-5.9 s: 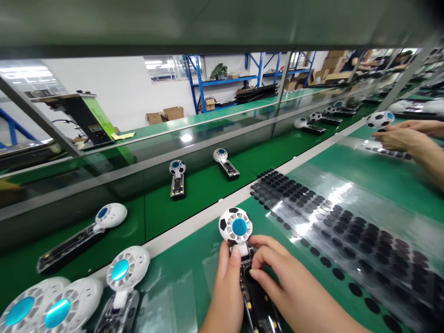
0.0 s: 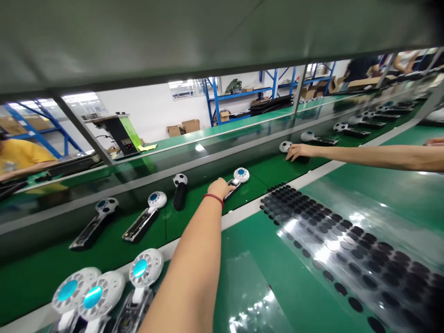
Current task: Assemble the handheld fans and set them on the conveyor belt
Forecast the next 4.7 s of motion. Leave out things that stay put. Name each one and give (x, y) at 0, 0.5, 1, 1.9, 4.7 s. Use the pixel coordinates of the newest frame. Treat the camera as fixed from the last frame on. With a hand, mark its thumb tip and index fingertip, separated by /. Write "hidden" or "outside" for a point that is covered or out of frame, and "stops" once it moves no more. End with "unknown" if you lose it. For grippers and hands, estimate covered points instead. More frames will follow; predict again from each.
white handheld fan: (234, 184) (253, 233) (256, 269) (263, 268) (260, 273)
left hand: (230, 183)/(227, 182) (247, 224)/(252, 229) (244, 260)/(248, 255) (249, 265)/(246, 257) (248, 269)/(252, 265)

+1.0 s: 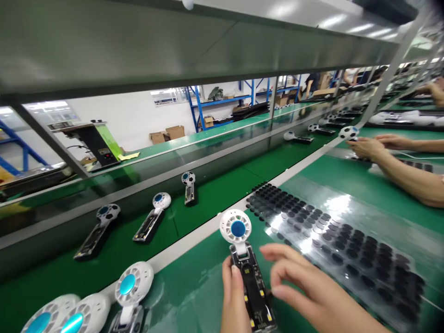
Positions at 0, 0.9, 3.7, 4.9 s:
left hand: (235, 259)/(238, 255) (239, 263)/(237, 258) (239, 268)/(243, 264) (240, 270)/(243, 264)
right hand: (271, 281)/(276, 294) (262, 270)/(258, 277) (285, 310)/(290, 330) (257, 269)/(255, 279)

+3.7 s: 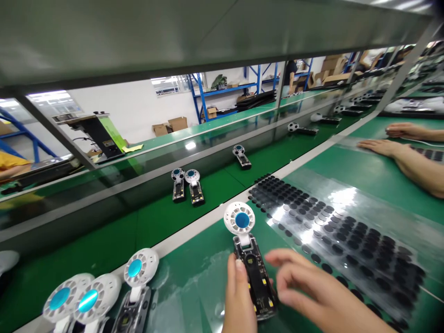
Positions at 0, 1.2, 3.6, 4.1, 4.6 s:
white handheld fan: (248, 255) (248, 250) (196, 178) stops
soccer-pattern handheld fan: (178, 184) (178, 184) (242, 187) (219, 243) (230, 239)
left hand: (239, 255)/(243, 252) (240, 258)/(243, 252) (245, 201)/(246, 200) (238, 260)/(231, 252) (251, 269)/(230, 251)
right hand: (282, 294)/(286, 312) (256, 257)/(254, 266) unknown

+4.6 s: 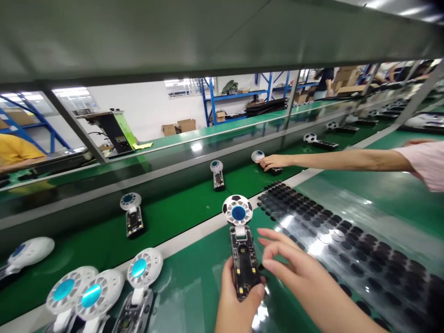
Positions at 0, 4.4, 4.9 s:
soccer-pattern handheld fan: (242, 245) (286, 152) (286, 152)
white handheld fan: (132, 214) (223, 184) (235, 258)
left hand: (260, 280)/(237, 258) (230, 183)/(227, 181) (262, 271)/(246, 260)

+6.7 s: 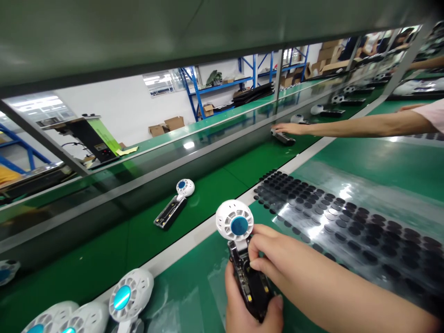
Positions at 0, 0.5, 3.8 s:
white handheld fan: (244, 258) (244, 258) (188, 179)
white handheld fan: (174, 203) (174, 203) (274, 331)
left hand: (272, 292)/(233, 257) (275, 294)/(235, 259) (238, 301)/(243, 279)
right hand: (260, 259)/(259, 268) (259, 262)/(255, 271) (268, 295)/(274, 314)

